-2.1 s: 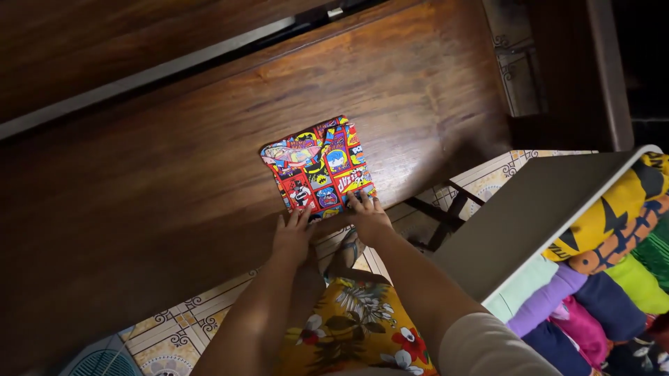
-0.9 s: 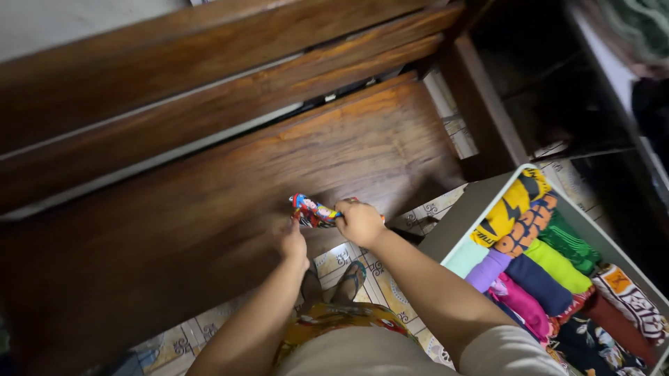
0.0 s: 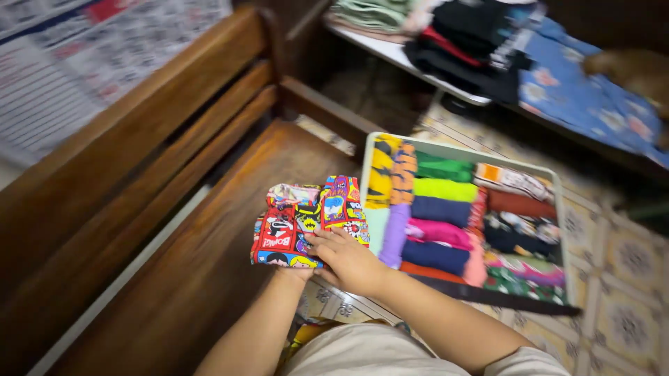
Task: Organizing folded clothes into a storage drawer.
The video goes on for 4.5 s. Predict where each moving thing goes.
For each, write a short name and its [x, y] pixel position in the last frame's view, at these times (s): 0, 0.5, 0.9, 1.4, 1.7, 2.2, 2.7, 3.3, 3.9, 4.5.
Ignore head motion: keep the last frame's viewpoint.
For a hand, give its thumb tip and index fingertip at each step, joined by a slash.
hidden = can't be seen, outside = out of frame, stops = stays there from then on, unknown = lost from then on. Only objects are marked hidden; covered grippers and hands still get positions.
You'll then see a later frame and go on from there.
colorful comic-print garment: [308, 221] [399, 225] [408, 229] [434, 224] [443, 230] [446, 229] [448, 226] [445, 241] [445, 243] [431, 246]
left hand: [285, 215]/[315, 200] [402, 213]/[417, 209] [408, 222]/[429, 222] [415, 212]/[452, 220] [425, 215]/[466, 224] [417, 219]/[460, 227] [416, 219]/[467, 230] [414, 218]/[458, 226] [436, 225]/[459, 232] [425, 233]/[428, 235]
right hand: [319, 277]/[315, 256] [415, 274]/[396, 251] [429, 258]/[417, 243] [441, 245]/[444, 227] [449, 242]/[464, 230] [460, 254]/[454, 244] [455, 253]/[459, 239] [458, 247]/[462, 245] [451, 247]/[453, 229] [427, 273]/[451, 251]

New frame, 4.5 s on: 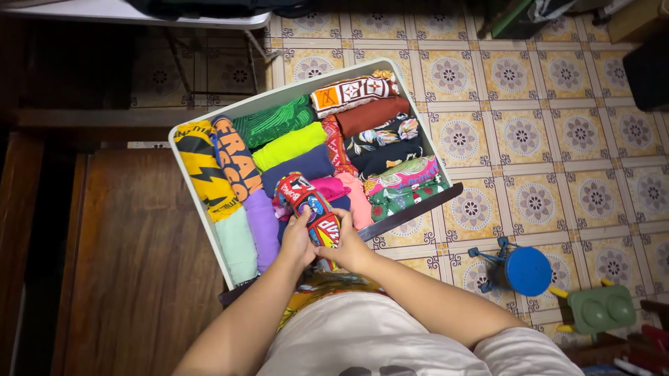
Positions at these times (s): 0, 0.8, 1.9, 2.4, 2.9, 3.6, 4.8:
colorful comic-print garment: [314, 216] [323, 197] [308, 211] [308, 208] [315, 206] [317, 211] [329, 215]
plastic storage drawer of rolled clothes: [310, 172] [310, 172] [310, 172] [310, 172] [310, 172] [310, 172] [304, 223]
left hand: [304, 205]/[310, 204] [322, 197]/[301, 180] [306, 182]/[292, 163] [313, 218]/[298, 174] [317, 227]/[301, 198] [328, 252]/[319, 248] [204, 258]/[186, 247]
right hand: [317, 246]/[333, 212] [324, 237]/[335, 201] [315, 243]/[319, 214] [326, 253]/[319, 218] [336, 252]/[332, 222] [340, 245]/[343, 235] [397, 189]/[407, 175]

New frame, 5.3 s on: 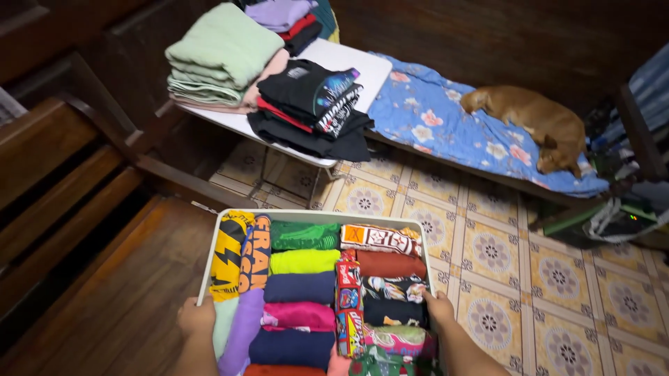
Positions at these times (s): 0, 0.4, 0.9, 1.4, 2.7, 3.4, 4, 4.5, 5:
plastic storage drawer of rolled clothes: [316, 303] [280, 284] [172, 247] [78, 255] [77, 280] [38, 289] stops
left hand: [209, 291]/[198, 295] [166, 280]/[161, 295] [28, 270]/[36, 285] outside outside outside outside outside outside
right hand: [422, 288]/[424, 294] [395, 270]/[398, 278] [302, 210]/[309, 218] [221, 189]/[230, 196] [200, 194]/[213, 191] [123, 220]/[120, 194] [7, 248]/[4, 204] [8, 274]/[8, 225] outside

